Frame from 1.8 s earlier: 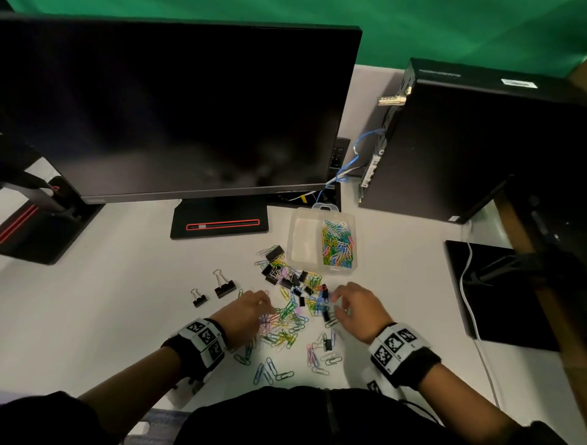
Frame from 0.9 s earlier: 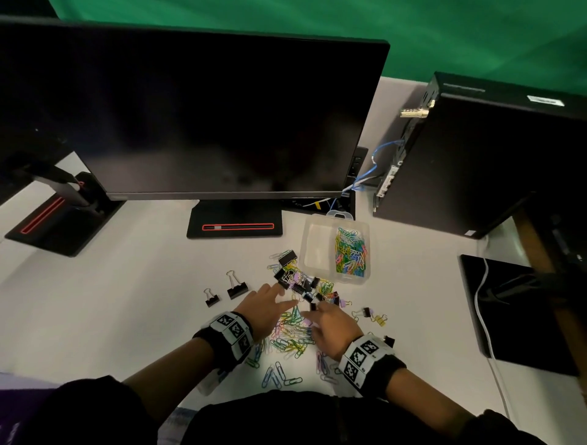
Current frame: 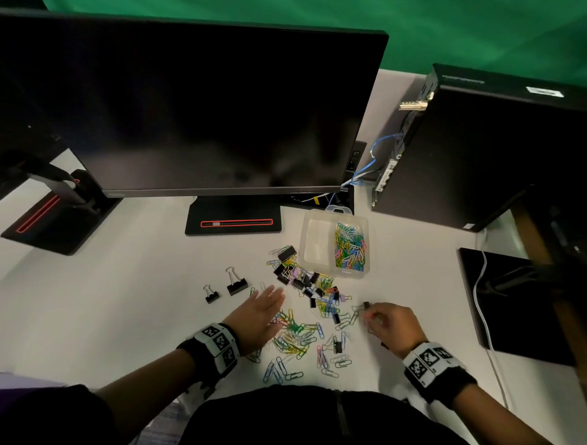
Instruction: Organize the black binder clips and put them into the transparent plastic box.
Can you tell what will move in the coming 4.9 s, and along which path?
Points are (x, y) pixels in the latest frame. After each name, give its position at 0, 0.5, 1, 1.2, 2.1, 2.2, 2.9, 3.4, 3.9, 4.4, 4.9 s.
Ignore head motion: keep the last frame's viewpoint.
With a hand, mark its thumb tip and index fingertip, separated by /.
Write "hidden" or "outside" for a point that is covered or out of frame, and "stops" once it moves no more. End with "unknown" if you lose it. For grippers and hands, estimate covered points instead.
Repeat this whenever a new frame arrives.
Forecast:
small black binder clip: (338, 347) (338, 347) (361, 335) (378, 334) hidden hidden hidden hidden hidden hidden hidden
bunch of colored paper clips: (292, 335) (292, 335) (289, 337) (288, 334) (291, 334) (292, 333) (294, 339) (294, 325) (282, 305) (319, 269) (333, 247)
bunch of colored paper clips: hidden hidden hidden hidden (308, 339) (308, 338) (307, 332) (309, 324) (335, 296) (351, 246) (348, 245)
left hand: (290, 324)/(284, 293) (283, 326)/(269, 285) (273, 385)/(289, 304) (266, 384)/(276, 302) (280, 371)/(284, 300) (263, 383)/(276, 305) (281, 393)/(294, 308) (296, 336)/(294, 314) (292, 311)/(291, 312) (329, 276)/(331, 278) (342, 249)/(342, 251)
right hand: (367, 320)/(362, 318) (346, 337)/(341, 320) (362, 342)/(353, 334) (378, 338)/(369, 332) (324, 364)/(319, 321) (342, 378)/(332, 333) (310, 358)/(299, 300) (300, 333)/(298, 318) (330, 307)/(328, 301) (350, 253)/(348, 245) (359, 243)/(344, 242)

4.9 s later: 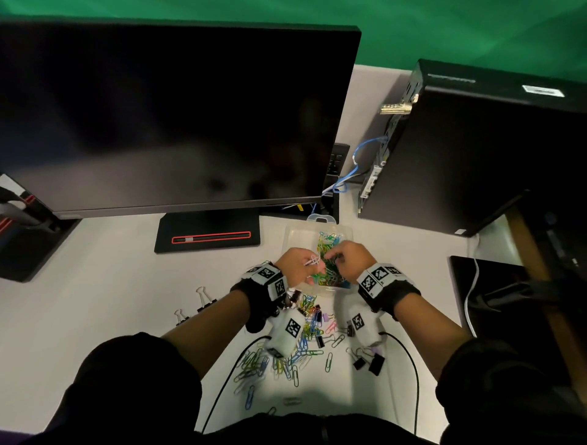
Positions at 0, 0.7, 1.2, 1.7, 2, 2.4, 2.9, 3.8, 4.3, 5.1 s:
black binder clip: hidden hidden hidden hidden hidden hidden (256, 321) (258, 322) (222, 320) (213, 321)
bunch of colored paper clips: (314, 263) (331, 263) hidden hidden hidden hidden hidden hidden hidden hidden
blue paper clip: hidden hidden hidden hidden (318, 325) (335, 319) (333, 297) (338, 257) hidden hidden
left hand: (323, 266)/(323, 267) (321, 255)/(327, 248) (256, 315)/(272, 317) (275, 313)/(293, 300) (272, 311)/(281, 306) (249, 318)/(256, 314) (275, 318)/(274, 309) (258, 319)/(251, 327) (228, 320)/(214, 325) (296, 318)/(295, 310)
right hand: (342, 258)/(326, 257) (354, 267)/(343, 263) (338, 273)/(329, 264) (308, 331)/(310, 301) (312, 330)/(310, 318) (326, 324)/(326, 318) (321, 303)/(319, 293) (342, 256)/(340, 257) (316, 311)/(311, 311) (305, 334)/(309, 299)

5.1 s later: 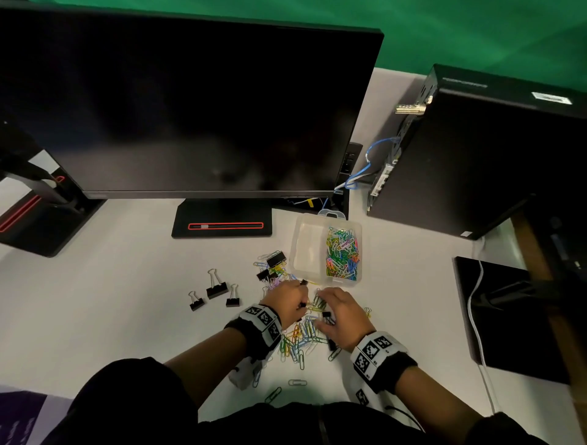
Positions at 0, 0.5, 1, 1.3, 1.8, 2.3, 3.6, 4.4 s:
black binder clip: (302, 305) (269, 305) (240, 303) stops
small black binder clip: (299, 313) (299, 313) (290, 315) (274, 306) hidden hidden hidden hidden
bunch of colored paper clips: hidden hidden hidden (284, 343) (279, 341) (293, 345) (266, 342) (274, 323)
bunch of colored paper clips: hidden hidden hidden (314, 327) (313, 335) (312, 342) (292, 343) (306, 322)
left hand: (305, 305)/(303, 298) (272, 303)/(275, 298) (299, 316)/(290, 304) (280, 304)/(276, 302) (290, 291)/(293, 290) (290, 317)/(309, 300) (254, 397)/(246, 322) (278, 325)/(278, 319)
right hand: (313, 320)/(317, 289) (306, 326)/(306, 298) (307, 313)/(305, 293) (318, 313)/(311, 296) (302, 344)/(284, 326) (326, 327)/(323, 319) (303, 383)/(283, 314) (295, 331)/(294, 327)

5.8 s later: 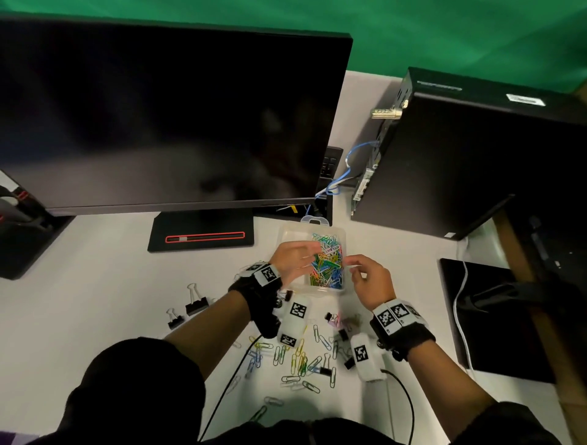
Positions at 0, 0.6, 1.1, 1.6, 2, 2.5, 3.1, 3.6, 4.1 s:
large black binder clip: (258, 270) (258, 270) (258, 271) (261, 271) (252, 269) (220, 259) (213, 265) stops
left hand: (313, 246)/(324, 245) (230, 287)/(237, 275) (245, 297)/(241, 277) (251, 287)/(248, 271) (258, 276)/(255, 265) (216, 259)/(216, 258) (218, 265)/(215, 247) (257, 311)/(265, 291) (263, 328)/(256, 304)
right hand: (357, 272)/(344, 263) (326, 263)/(317, 254) (258, 271)/(249, 263) (261, 273)/(256, 271) (256, 266)/(256, 261) (263, 271)/(247, 256) (257, 311)/(238, 300) (290, 316)/(273, 303) (293, 314)/(280, 302)

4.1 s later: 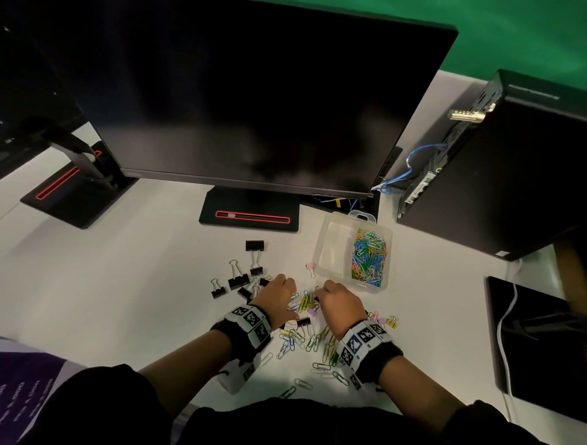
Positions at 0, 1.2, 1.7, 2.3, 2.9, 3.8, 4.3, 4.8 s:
black binder clip: (304, 321) (304, 321) (304, 321) (304, 321) (304, 323) (304, 326) (308, 332) (306, 333)
small purple binder clip: hidden (310, 320) (310, 320) hidden hidden (312, 320) (329, 304) hidden
few colored paper clips: (296, 302) (287, 295) (297, 291) (369, 255) (367, 253) hidden hidden hidden
few colored paper clips: (311, 301) (311, 307) (329, 308) (387, 253) (371, 266) hidden hidden hidden
left hand: (299, 313)/(294, 289) (283, 296)/(281, 287) (298, 293)/(295, 290) (371, 254)/(367, 254) (343, 251)/(352, 254) (304, 331)/(303, 319) (301, 331)/(306, 320) (312, 336)/(311, 324)
right hand: (330, 305)/(318, 291) (314, 310)/(307, 308) (328, 309)/(326, 304) (391, 255)/(380, 251) (375, 270)/(365, 263) (312, 323)/(306, 316) (327, 307)/(329, 304) (356, 303)/(357, 301)

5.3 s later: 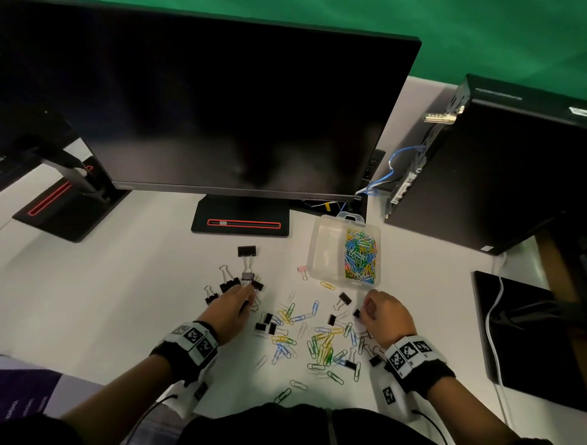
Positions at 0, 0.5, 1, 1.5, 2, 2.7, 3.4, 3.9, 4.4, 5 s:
small black binder clip: (272, 328) (272, 328) (272, 328) (272, 328) (272, 328) (264, 331) (247, 324) stops
loose heap of colored paper clips: (312, 339) (312, 339) (312, 339) hidden hidden (307, 341) (304, 347) (295, 345) (301, 349) (299, 345)
left hand: (249, 303)/(251, 305) (268, 325)/(268, 305) (271, 325)/(272, 311) (260, 323)/(266, 306) (262, 303)/(263, 295) (265, 337)/(271, 318) (249, 317)/(251, 307) (233, 349)/(236, 343) (271, 406)/(269, 318) (286, 399)/(285, 316)
right hand: (363, 310)/(367, 307) (354, 312)/(352, 307) (311, 307)/(306, 283) (290, 322)/(266, 305) (280, 311)/(274, 296) (312, 312)/(299, 302) (323, 323)/(306, 309) (308, 351)/(291, 326) (338, 380)/(334, 363) (322, 361)/(322, 340)

